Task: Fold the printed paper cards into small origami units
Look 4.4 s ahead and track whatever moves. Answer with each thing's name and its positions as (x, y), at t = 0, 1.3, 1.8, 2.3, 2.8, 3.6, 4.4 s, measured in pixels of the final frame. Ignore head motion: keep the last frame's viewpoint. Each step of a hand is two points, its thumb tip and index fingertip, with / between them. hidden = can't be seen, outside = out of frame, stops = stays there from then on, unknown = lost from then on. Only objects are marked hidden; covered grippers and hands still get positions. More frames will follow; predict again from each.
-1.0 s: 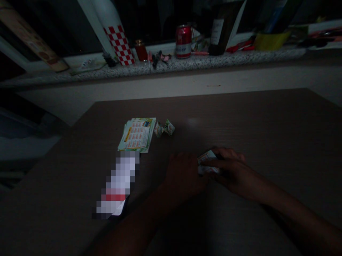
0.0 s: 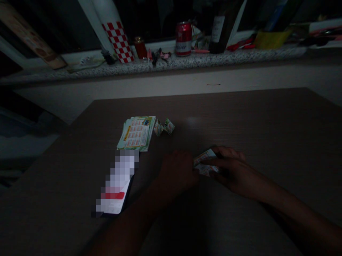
left hand: (196, 170)/(191, 166) (199, 171)/(199, 168) (201, 167)/(201, 167) (210, 173)/(208, 174) (206, 170)/(205, 173) (207, 172)/(206, 175) (207, 173)/(207, 177)
right hand: (214, 172)/(200, 163) (216, 175)/(205, 164) (220, 168)/(216, 166) (218, 174)/(214, 174) (216, 175)/(212, 173) (217, 176)/(211, 176) (220, 177)/(212, 179)

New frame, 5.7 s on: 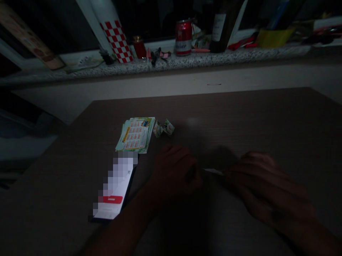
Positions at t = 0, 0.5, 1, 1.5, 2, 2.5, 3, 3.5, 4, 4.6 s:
printed paper card: (213, 171) (211, 169) (216, 174) (215, 173) (213, 172) (212, 174) (214, 165) (211, 173) (207, 179) (205, 181)
left hand: (196, 170)/(196, 170) (201, 170)/(202, 160) (207, 179)/(210, 182) (207, 178)/(209, 181) (211, 184)/(209, 187) (199, 175)/(198, 179) (184, 161)/(184, 165) (209, 170)/(206, 166) (207, 171)/(201, 163) (207, 174)/(202, 165)
right hand: (229, 179)/(224, 180) (231, 177)/(227, 176) (224, 179)/(223, 177) (227, 179)/(224, 182) (221, 185)/(216, 188) (222, 183)/(220, 184) (233, 177)/(230, 177) (223, 166)/(229, 169) (217, 170)/(217, 171) (213, 175)/(212, 173)

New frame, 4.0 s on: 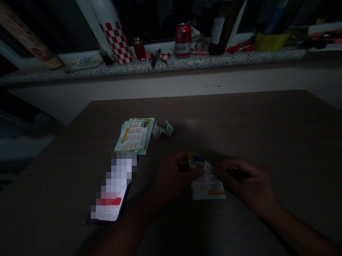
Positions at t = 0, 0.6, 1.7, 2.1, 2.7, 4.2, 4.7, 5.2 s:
printed paper card: (207, 179) (204, 181) (210, 169) (208, 169) (209, 166) (214, 163) (206, 156) (219, 167)
left hand: (206, 172)/(201, 164) (206, 175)/(202, 166) (205, 175)/(205, 177) (210, 177)/(208, 179) (208, 175)/(208, 177) (187, 160)/(187, 161) (203, 167)/(203, 176) (204, 177)/(205, 175)
right hand: (216, 170)/(216, 172) (212, 175)/(211, 173) (223, 172)/(223, 171) (219, 174)/(218, 176) (217, 176)/(215, 179) (227, 173)/(226, 175) (210, 180)/(209, 180) (220, 171)/(230, 149)

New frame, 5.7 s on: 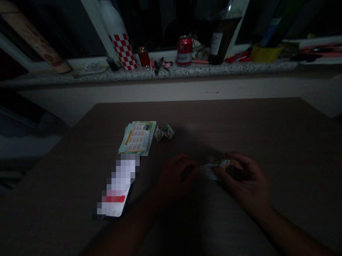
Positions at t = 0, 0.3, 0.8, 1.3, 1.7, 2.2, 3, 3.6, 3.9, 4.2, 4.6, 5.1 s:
printed paper card: (213, 169) (202, 165) (203, 170) (201, 170) (203, 169) (205, 176) (208, 184) (211, 183) (210, 170) (201, 164) (207, 172) (202, 173)
left hand: (197, 169)/(198, 169) (196, 174)/(194, 174) (201, 180)/(198, 183) (189, 176)/(190, 179) (193, 178)/(194, 178) (195, 171)/(196, 171) (200, 183)/(199, 184) (199, 184)/(204, 181) (197, 176)/(199, 173) (203, 176)/(203, 168) (191, 184)/(202, 178) (200, 188)/(200, 187)
right hand: (217, 168)/(226, 155) (208, 174)/(209, 174) (209, 176)/(213, 180) (221, 167)/(222, 163) (216, 168)/(217, 170) (220, 163)/(222, 162) (208, 169)/(210, 150) (208, 168)/(207, 152) (223, 157)/(213, 155) (208, 170)/(207, 158) (210, 170)/(205, 157) (208, 177)/(201, 171)

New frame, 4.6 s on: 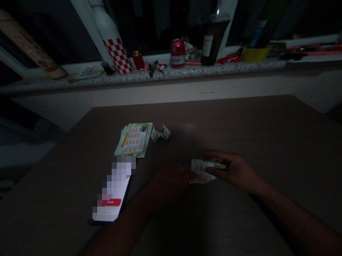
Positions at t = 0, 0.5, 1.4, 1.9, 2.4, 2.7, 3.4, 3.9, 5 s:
printed paper card: (204, 171) (198, 172) (197, 169) (196, 167) stops
left hand: (188, 183)/(199, 177) (197, 187)/(197, 186) (193, 179)/(194, 178) (192, 171)/(190, 173) stops
right hand: (206, 169)/(201, 156) (205, 175)/(198, 170) (205, 176)/(195, 171) (202, 175)/(195, 168) (203, 173)/(195, 164) (203, 174)/(195, 165) (204, 175)/(195, 168) (203, 175)/(192, 168) (203, 176)/(192, 168)

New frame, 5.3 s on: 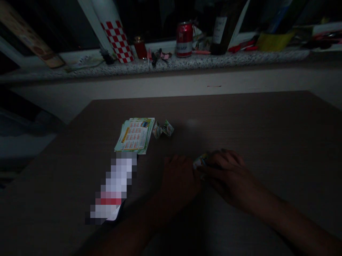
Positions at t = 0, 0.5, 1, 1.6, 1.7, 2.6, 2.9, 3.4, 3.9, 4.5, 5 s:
printed paper card: (200, 165) (198, 165) (199, 165) (199, 165) (199, 166) (200, 166) (200, 167) (200, 166) (197, 169) (198, 168) (213, 187)
left hand: (195, 170)/(192, 172) (200, 174)/(189, 173) (201, 172)/(189, 172) (205, 175)/(190, 171) (207, 176)/(191, 171) (207, 177)/(192, 170) (203, 176)/(191, 171) (201, 175)/(189, 172) (185, 173)/(180, 174) (193, 181)/(195, 172) (207, 185)/(203, 187)
right hand: (209, 178)/(197, 169) (209, 178)/(197, 172) (209, 178)/(198, 171) (211, 178)/(197, 171) (211, 179)/(197, 171) (215, 178)/(198, 171) (215, 178)/(197, 170) (211, 178)/(197, 172) (210, 178)/(198, 170) (209, 180)/(200, 175) (214, 179)/(211, 184)

